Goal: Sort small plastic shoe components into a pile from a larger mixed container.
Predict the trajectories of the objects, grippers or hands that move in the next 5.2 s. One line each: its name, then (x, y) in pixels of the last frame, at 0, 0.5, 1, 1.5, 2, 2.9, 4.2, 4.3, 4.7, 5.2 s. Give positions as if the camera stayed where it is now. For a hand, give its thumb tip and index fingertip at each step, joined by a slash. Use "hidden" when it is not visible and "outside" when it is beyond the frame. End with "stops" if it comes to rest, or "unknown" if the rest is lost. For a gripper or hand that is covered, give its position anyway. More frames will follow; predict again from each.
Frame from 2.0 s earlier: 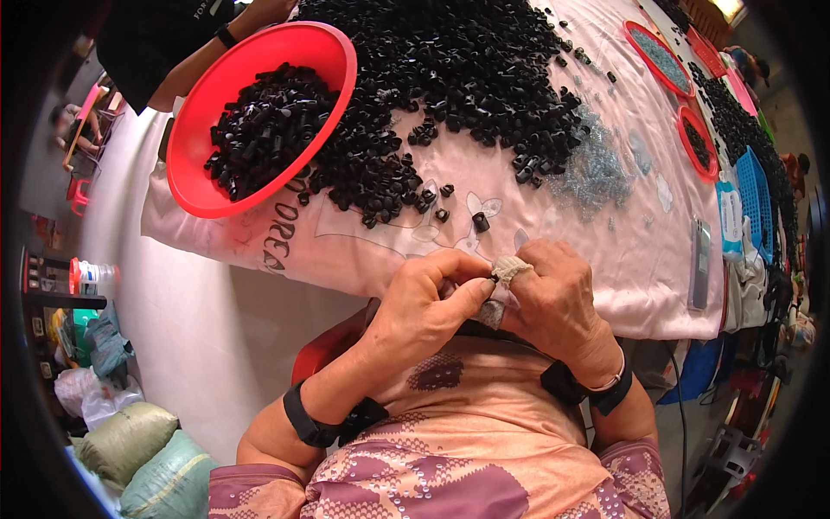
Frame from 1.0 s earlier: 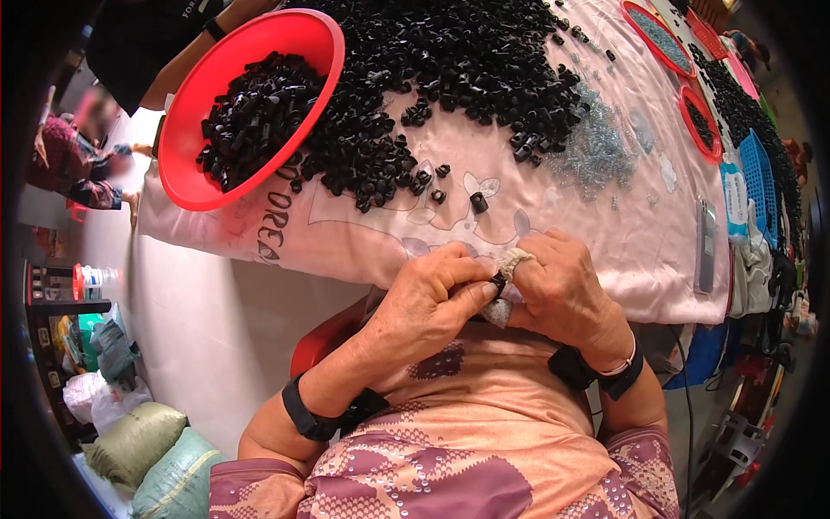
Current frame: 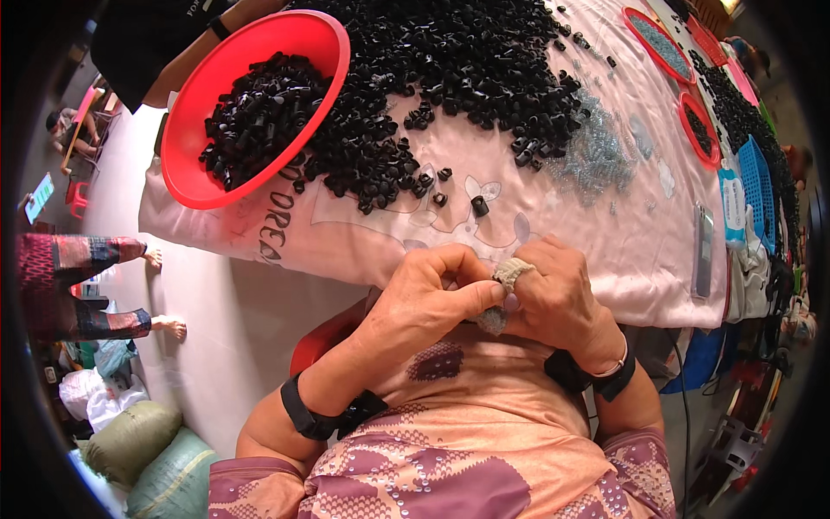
black plastic clip piece: (499, 285) (500, 277) (494, 271) (491, 267) (491, 271) (488, 271) (494, 281) (494, 283) (490, 286) (494, 275)
left hand: (497, 284)/(498, 286) (492, 286)/(480, 297) (486, 275)/(475, 288) (480, 268)/(468, 278) (476, 278)/(468, 286) (476, 275)/(473, 280) (486, 278)/(486, 292) (488, 276)/(487, 292) (490, 273)/(486, 293) (489, 273)/(492, 286)
right hand: (487, 314)/(512, 287) (489, 303)/(514, 280) (484, 296)/(509, 277) (487, 290)/(513, 277) (496, 292)/(518, 280) (490, 288)/(513, 277) (481, 300)/(506, 275) stops

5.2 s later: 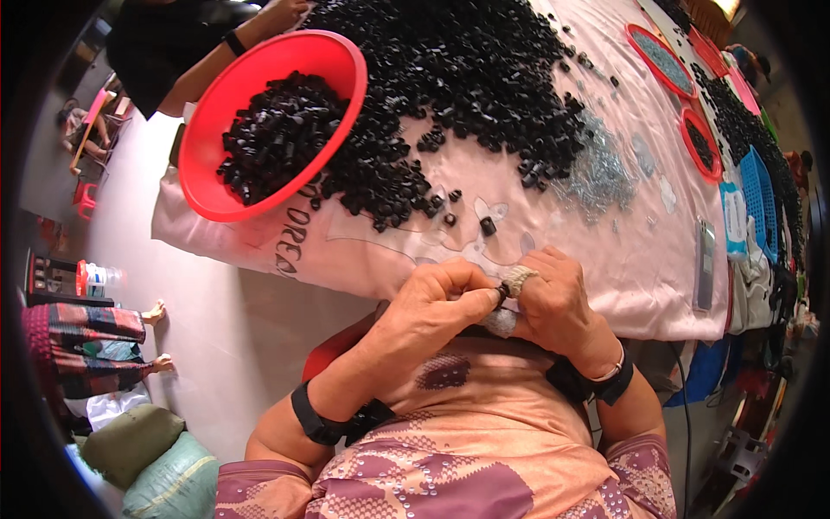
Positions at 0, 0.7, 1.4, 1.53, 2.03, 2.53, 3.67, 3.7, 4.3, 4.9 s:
black plastic clip piece: (502, 292) (497, 274) (502, 275) (498, 280) (316, 112) hidden hidden hidden hidden hidden
black plastic clip body: (488, 226) (488, 226) (488, 226) (488, 226) (488, 226) (488, 226) (499, 261) (499, 261) hidden hidden
left hand: (497, 290)/(500, 302) (488, 275)/(490, 291) (492, 271)/(493, 294) (495, 275)/(495, 300) (314, 131)/(354, 148) (446, 240)/(460, 249) (488, 270)/(491, 262) (488, 270)/(490, 260) (485, 270)/(481, 274) (493, 289)/(494, 292)
right hand: (491, 316)/(519, 298) (509, 285)/(516, 261) (507, 287)/(502, 263) (504, 290)/(499, 271) (514, 270)/(510, 264) (516, 257)/(514, 246) (503, 275)/(525, 213) (505, 275)/(523, 215) (513, 278)/(503, 251) (597, 224)/(592, 201)

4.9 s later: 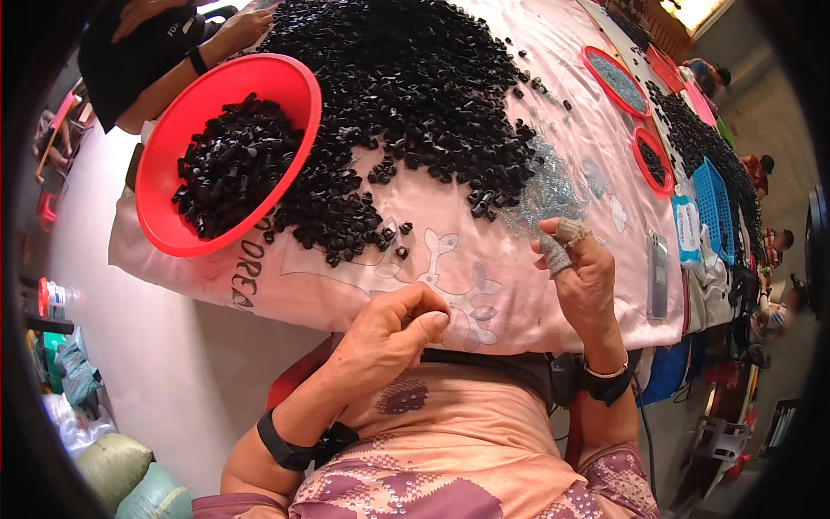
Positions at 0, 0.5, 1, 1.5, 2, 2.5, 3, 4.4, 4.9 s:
left hand: (446, 318)/(447, 319) (446, 315)/(450, 314) (452, 325)/(453, 323) (459, 324)/(457, 323) (458, 331)/(458, 324) (456, 331)/(454, 326) (455, 332)/(455, 327) (458, 326)/(459, 320) (457, 320)/(456, 320)
right hand: (546, 248)/(542, 226) (540, 240)/(534, 222) (429, 200)/(410, 186) (374, 178)/(347, 163) (417, 164)/(382, 157) (451, 196)/(423, 188) (469, 210)/(451, 203) (445, 229)/(417, 208) (451, 228)/(440, 212)

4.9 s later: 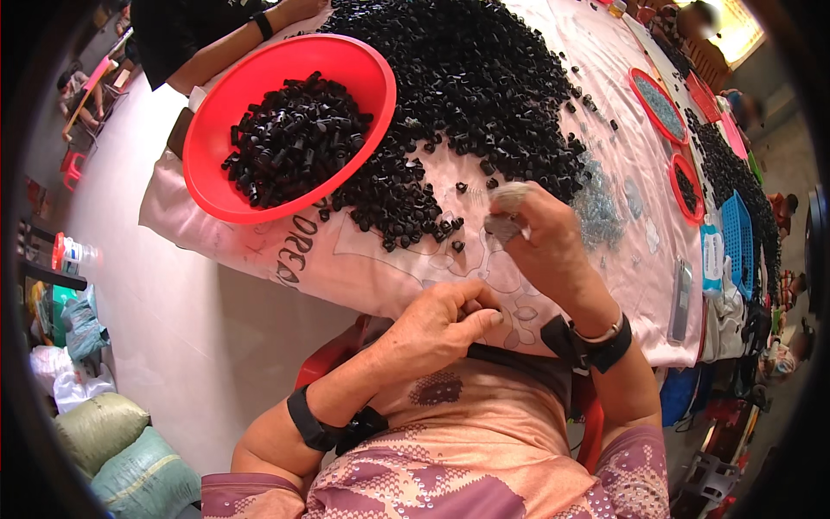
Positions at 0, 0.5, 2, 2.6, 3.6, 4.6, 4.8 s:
black plastic clip body: hidden (496, 305) (494, 299) (493, 298) (505, 346) stops
left hand: (501, 315)/(498, 316) (494, 313)/(499, 306) (493, 307)/(495, 304) (492, 304)/(495, 303) (501, 350)/(509, 344) (501, 353)/(501, 345) (501, 352)/(502, 344)
right hand: (503, 227)/(495, 211) (514, 310)/(517, 295) (511, 315)/(507, 297) (511, 313)/(507, 293) (493, 265)/(467, 235) (517, 248)/(483, 217) (512, 251)/(486, 221)

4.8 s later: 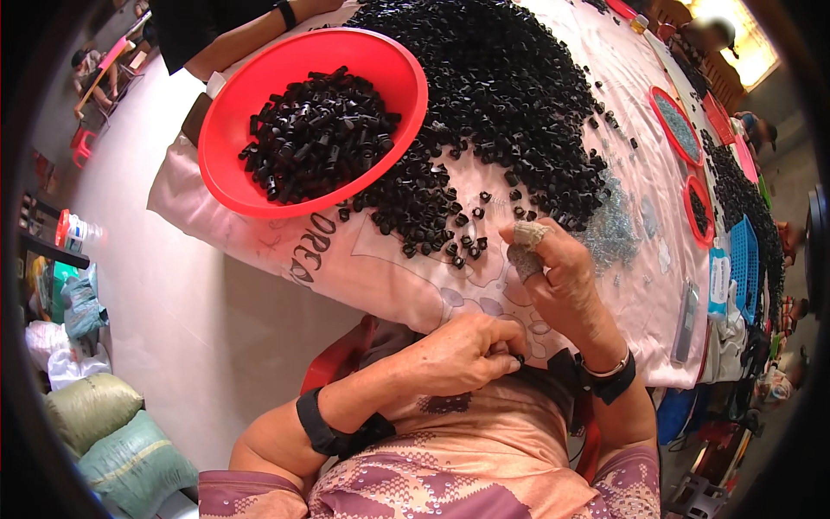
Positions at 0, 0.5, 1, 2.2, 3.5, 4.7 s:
black plastic clip body: (519, 361) (515, 359) (515, 357) (517, 333) (509, 312) (512, 313)
small black plastic cap piece: hidden (521, 253) (521, 253) (526, 269) (520, 304) (517, 308)
left hand: (513, 366)/(514, 358) (512, 364)/(514, 357) (509, 362)/(512, 355) (518, 339)/(520, 335) (507, 316)/(511, 310) (508, 316)/(512, 315)
right hand: (531, 265)/(508, 234) (545, 201)/(528, 180) (546, 217)/(527, 193) (548, 291)/(533, 258) (527, 318)/(528, 298) (523, 322)/(526, 304)

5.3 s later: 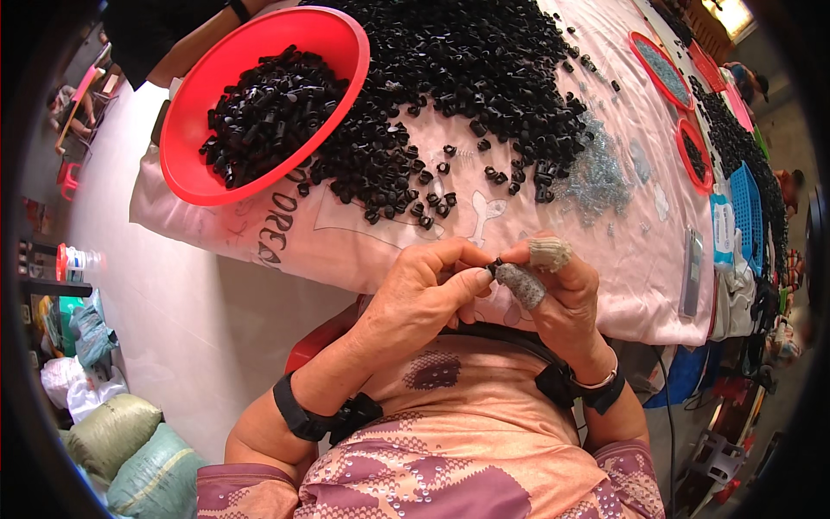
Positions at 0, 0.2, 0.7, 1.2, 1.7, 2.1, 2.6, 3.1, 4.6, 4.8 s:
black plastic clip body: (492, 270) (493, 271) (494, 269) (495, 273) (492, 270) (498, 274) (499, 278) (495, 295) (500, 296) (504, 302)
small black plastic cap piece: (498, 262) (499, 264) (498, 264) (498, 269) (496, 269) (502, 271) (503, 273) (498, 289) (507, 289) (508, 289)
left hand: (488, 273)/(495, 272) (489, 273)/(494, 273) (491, 274)/(498, 272) (492, 276)/(500, 275) (490, 275)/(498, 275) (495, 276)/(503, 276) (491, 283)/(495, 286) (488, 296)/(479, 300) (495, 285)/(487, 306) (504, 287)/(502, 313)
right hand: (505, 281)/(507, 260) (504, 282)/(506, 261) (504, 281)/(507, 262) (511, 285)/(507, 263) (500, 297)/(503, 269) (487, 303)/(514, 266) (490, 306)/(514, 281) (494, 312)/(518, 294) (492, 313)/(516, 295) (485, 319)/(516, 293)

